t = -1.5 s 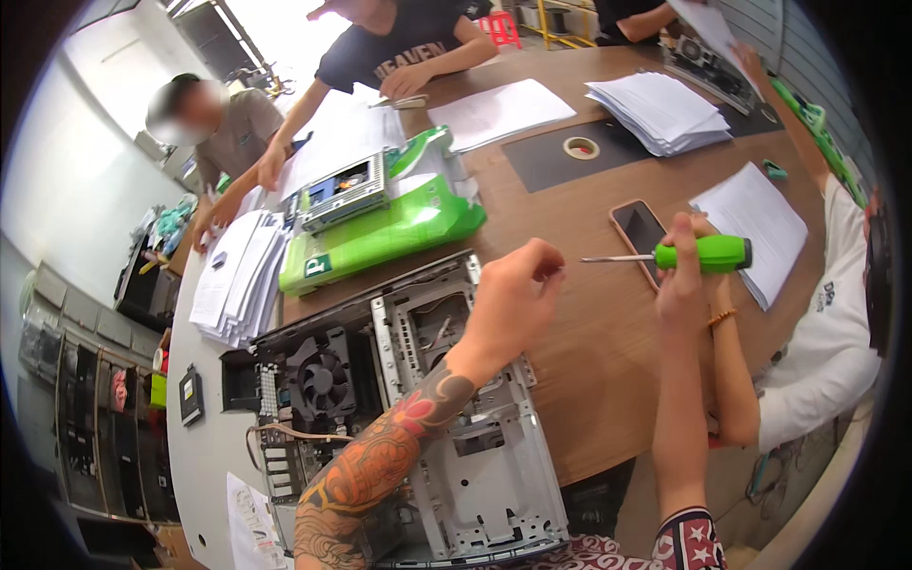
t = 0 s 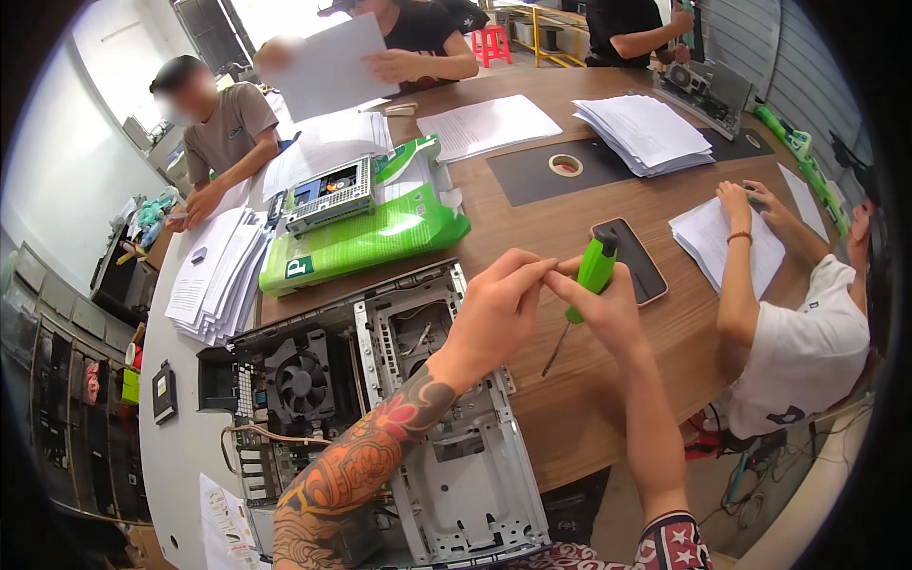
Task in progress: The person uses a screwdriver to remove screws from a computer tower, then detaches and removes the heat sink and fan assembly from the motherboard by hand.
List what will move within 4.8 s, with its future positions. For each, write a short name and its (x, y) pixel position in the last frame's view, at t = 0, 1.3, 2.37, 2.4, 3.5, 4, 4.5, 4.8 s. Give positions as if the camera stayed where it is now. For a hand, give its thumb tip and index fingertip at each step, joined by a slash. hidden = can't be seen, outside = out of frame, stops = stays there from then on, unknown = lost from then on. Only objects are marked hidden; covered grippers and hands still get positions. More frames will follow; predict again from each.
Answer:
green-handled screwdriver: (584, 292) (557, 315) (672, 280) (671, 280) (661, 281) (653, 255) (642, 255) (638, 255)
small silver screw: hidden hidden (563, 281) (561, 282) (560, 285) (581, 316) (594, 311) (592, 309)
left hand: (538, 282)/(555, 262) (536, 279)/(545, 264) (535, 286)/(541, 278) (535, 285)/(541, 277) (542, 291)/(552, 279) (531, 298)/(543, 284) (536, 310)/(544, 299) (536, 309)/(542, 300)
right hand: (550, 276)/(547, 274) (554, 296)/(556, 274) (691, 244)/(672, 265) (689, 245)/(671, 265) (674, 243)/(663, 263) (625, 220)/(630, 259) (612, 227)/(628, 268) (609, 230)/(618, 259)

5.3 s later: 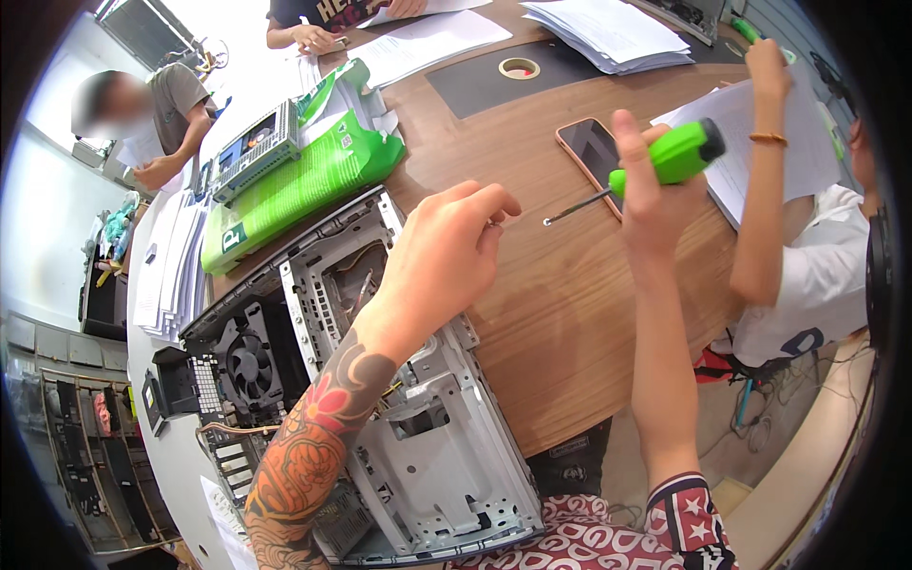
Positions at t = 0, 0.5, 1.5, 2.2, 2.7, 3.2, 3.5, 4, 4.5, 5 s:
green-handled screwdriver: (650, 167) (650, 194) (640, 198) (608, 188) (561, 183) (559, 188) (566, 186) (585, 186) (614, 181) (601, 179)
small silver screw: (547, 221) (518, 228) (512, 228) (495, 256) (498, 256) (498, 255) (498, 255) (499, 254) (518, 235) (523, 227)
left hand: (495, 227)/(509, 210) (496, 226)/(511, 208) (504, 232)/(521, 212) (479, 239)/(509, 207) (482, 246)/(486, 240) (483, 243)/(505, 220) (485, 246)/(509, 222) (468, 193)/(478, 176) (467, 228)/(479, 210) (496, 230)/(499, 224)
right hand: (619, 114)/(624, 160) (624, 126)/(633, 177) (612, 132)/(625, 186) (558, 140)/(576, 185) (506, 156)/(529, 184) (501, 165)/(526, 192) (508, 164)/(531, 192) (528, 152)/(555, 186) (561, 134)/(583, 171) (546, 143)/(568, 177)

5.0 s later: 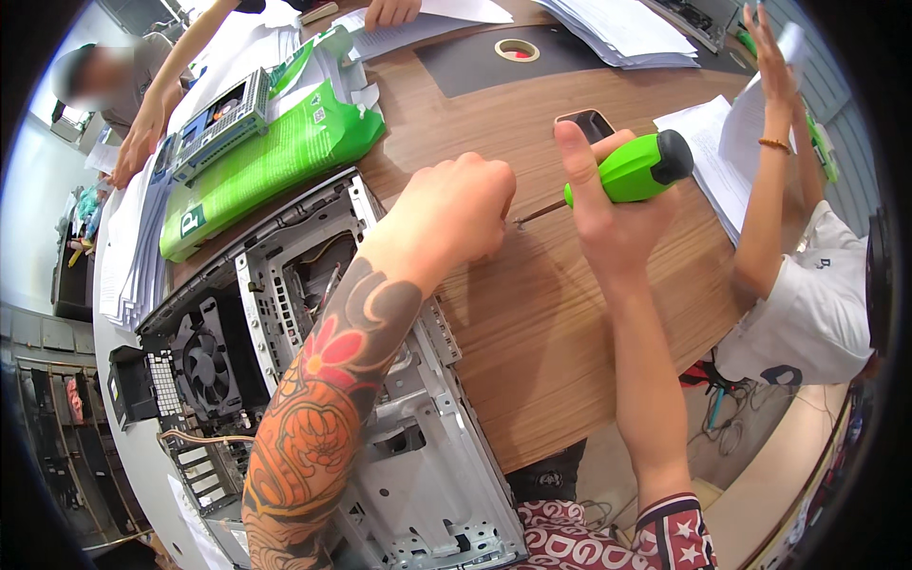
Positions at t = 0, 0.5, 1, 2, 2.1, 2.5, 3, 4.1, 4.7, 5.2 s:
green-handled screwdriver: (613, 180) (626, 185) (627, 181) (635, 177) (638, 177) (638, 178) (635, 175) (624, 177) (621, 168) (608, 171)
small silver screw: (517, 225) (517, 220) (519, 223) (522, 220) (521, 219) (520, 221) (518, 224) hidden hidden (529, 260)
left hand: (483, 223)/(485, 217) (500, 221)/(497, 213) (499, 215)/(500, 214) (500, 216)/(504, 212) (500, 216)/(505, 211) (500, 216)/(505, 212) (497, 218)/(502, 213) (511, 296)/(510, 248) (503, 274)/(509, 242) (486, 252)/(501, 237)
right hand: (555, 131)/(575, 173) (564, 130)/(587, 175) (573, 122)/(589, 172) (594, 112)/(605, 168) (595, 112)/(605, 168) (596, 114)/(608, 169) (587, 116)/(603, 170) (599, 131)/(607, 167) (579, 126)/(599, 183) (553, 128)/(579, 177)

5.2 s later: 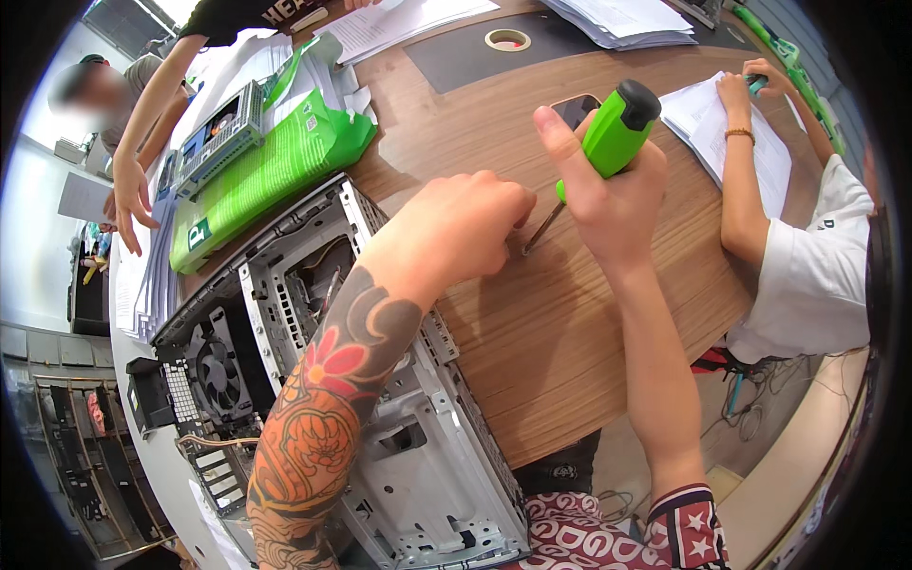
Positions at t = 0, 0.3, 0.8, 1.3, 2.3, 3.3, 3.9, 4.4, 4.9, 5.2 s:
green-handled screwdriver: (600, 157) (590, 161) (585, 164) (585, 163) (591, 168) (576, 169) (582, 172) (590, 170) (601, 165) (605, 161)
left hand: (486, 247)/(500, 230) (486, 243)/(492, 231) (485, 244)/(499, 237) (488, 240)/(501, 235) (503, 266)/(508, 244) (501, 250)/(503, 239) (492, 246)/(500, 235) (493, 249)/(494, 239) (506, 261)/(500, 241) (504, 263)/(507, 240)
right hand: (539, 117)/(571, 165) (525, 124)/(560, 168) (522, 130)/(555, 172) (522, 129)/(554, 171) (529, 129)/(567, 186) (514, 139)/(552, 186) (514, 135)/(558, 183) (521, 132)/(563, 183) (531, 127)/(569, 180) (536, 129)/(574, 180)

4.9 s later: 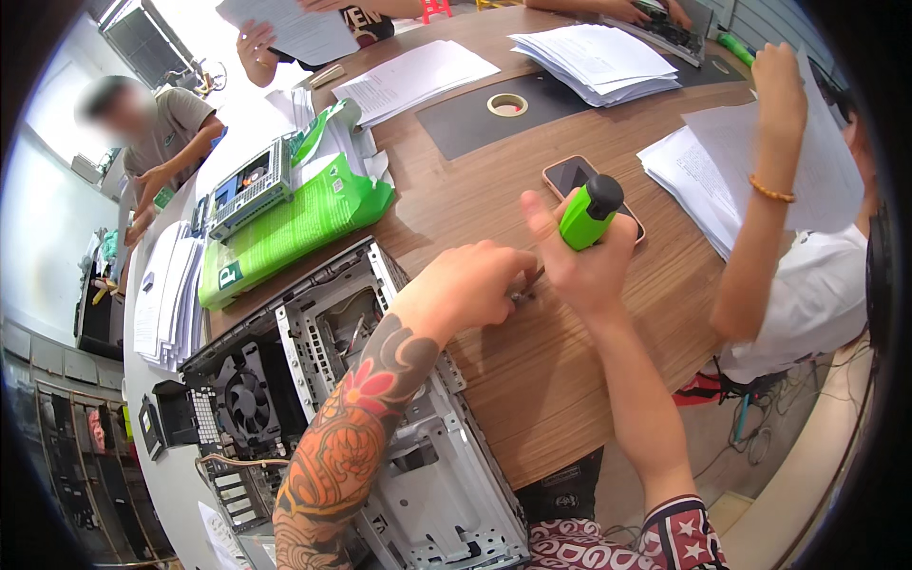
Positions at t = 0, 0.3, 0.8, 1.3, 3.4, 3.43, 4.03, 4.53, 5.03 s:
green-handled screwdriver: (581, 225) (584, 221) (577, 224) (574, 228) (564, 238) (564, 237) (565, 233) (568, 234) (572, 235)
left hand: (507, 309)/(502, 291) (505, 311)/(508, 290) (498, 316)/(533, 298) (506, 313)/(511, 296) (490, 300)/(501, 299) (490, 301)/(500, 300) (489, 302)/(502, 296) (489, 295)/(499, 287) (489, 293)/(500, 286)
right hand: (523, 197)/(556, 240) (527, 198)/(560, 239) (524, 202)/(559, 243) (522, 204)/(556, 242) (505, 217)/(543, 249) (505, 216)/(543, 248) (507, 211)/(539, 245) (510, 210)/(542, 244) (515, 209)/(543, 245)

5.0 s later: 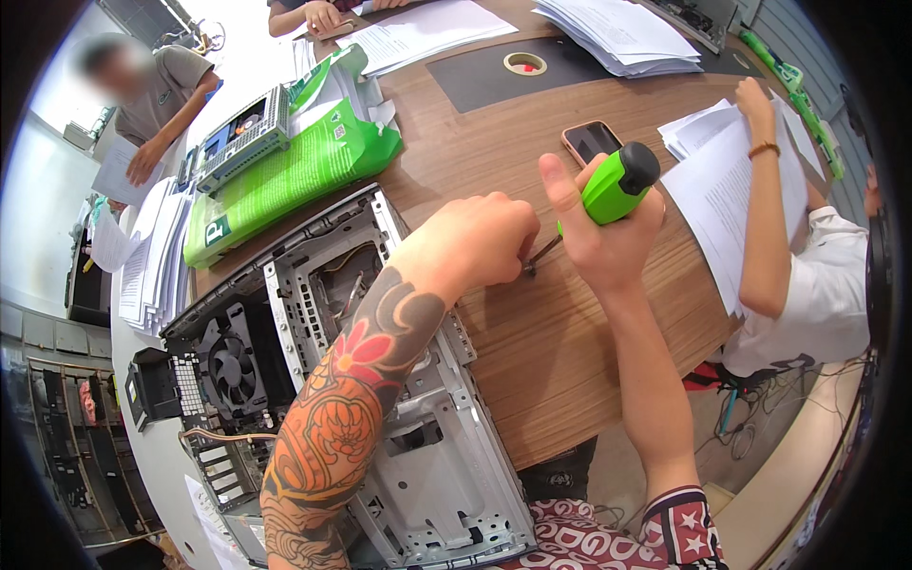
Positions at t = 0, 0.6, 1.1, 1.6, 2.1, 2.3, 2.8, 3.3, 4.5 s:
green-handled screwdriver: (601, 199) (608, 210) (628, 203) (607, 209) (612, 207) (619, 210) (618, 220) (597, 214) (599, 205)
small silver screw: (527, 265) (527, 267) (539, 261) (516, 269) (515, 261) (517, 260) (513, 263) (505, 270) (513, 267)
left hand: (500, 257)/(511, 250) (498, 256)/(505, 250) (496, 215)/(514, 206) (264, 379)/(257, 364) (279, 368)/(275, 348) (272, 369)/(274, 353) (297, 388)/(307, 361) (306, 390)/(303, 369) (307, 392)/(302, 386)
right hand: (541, 165)/(569, 207) (539, 170)/(570, 214) (572, 151)/(598, 200) (566, 156)/(585, 203) (582, 151)/(595, 193) (592, 149)/(601, 191) (588, 159)/(593, 196) (554, 167)/(570, 199) (542, 163)/(569, 199)

